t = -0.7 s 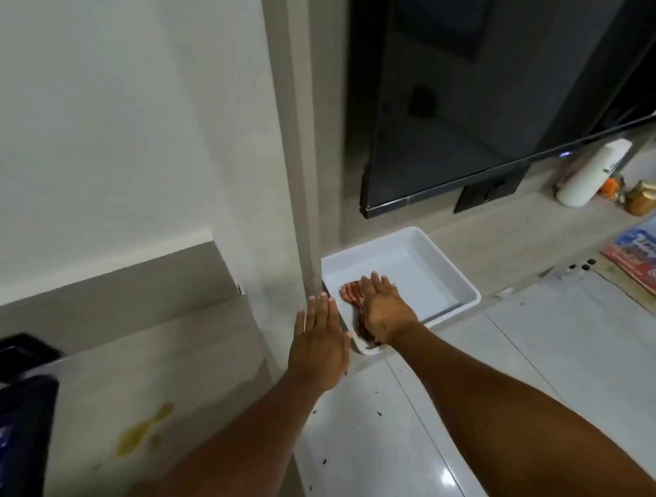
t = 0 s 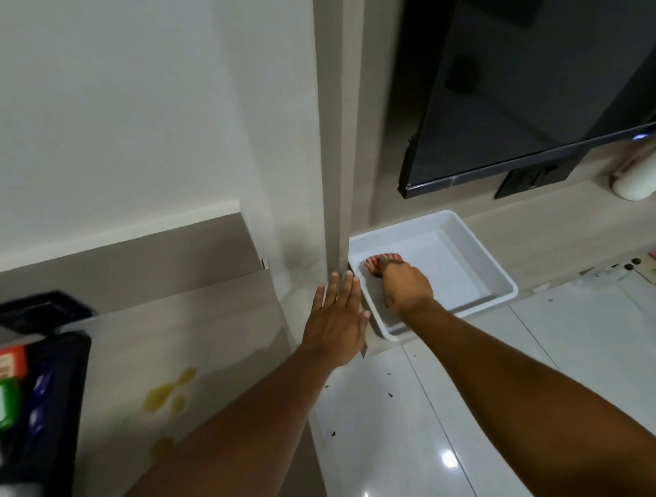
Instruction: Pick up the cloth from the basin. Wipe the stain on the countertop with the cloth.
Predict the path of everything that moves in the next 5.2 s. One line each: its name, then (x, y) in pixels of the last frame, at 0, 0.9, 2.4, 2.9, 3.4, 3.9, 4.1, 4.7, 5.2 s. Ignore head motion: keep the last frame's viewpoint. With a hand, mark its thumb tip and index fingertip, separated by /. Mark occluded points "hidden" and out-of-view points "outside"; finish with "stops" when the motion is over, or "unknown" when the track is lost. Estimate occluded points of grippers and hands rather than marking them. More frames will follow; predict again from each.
red checkered cloth: (381, 264) outside (193, 387) (171, 338) (133, 349) (141, 356) (100, 423) (140, 452) (238, 415)
left hand: (367, 311)/(355, 276) outside outside outside/(110, 496) outside outside outside outside outside
right hand: (388, 285)/(385, 269) outside (169, 441)/(201, 376) (159, 370)/(171, 333) (122, 377)/(132, 345) (140, 385)/(142, 355) (111, 453)/(96, 418) outside/(141, 450) (214, 457)/(238, 408)

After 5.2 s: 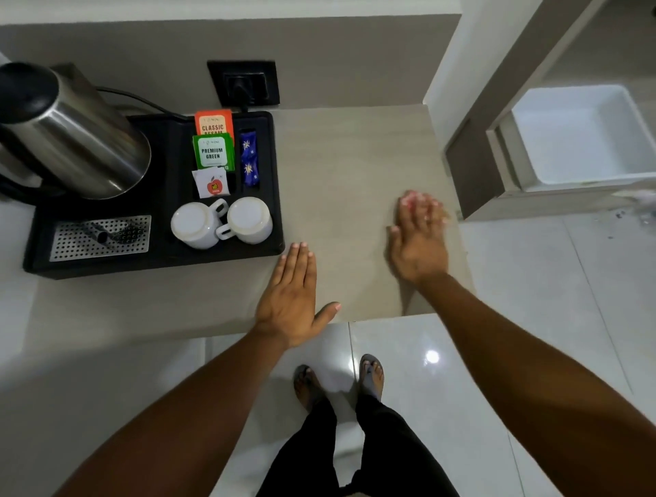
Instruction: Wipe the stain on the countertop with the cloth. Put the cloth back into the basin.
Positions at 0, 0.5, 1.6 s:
red checkered cloth: (415, 204) (437, 240) (502, 110)
left hand: (338, 300)/(308, 253) (338, 299)/(307, 252) (498, 169)/(466, 142)
right hand: (395, 227)/(408, 203) (422, 269)/(432, 238) (520, 145)/(507, 101)

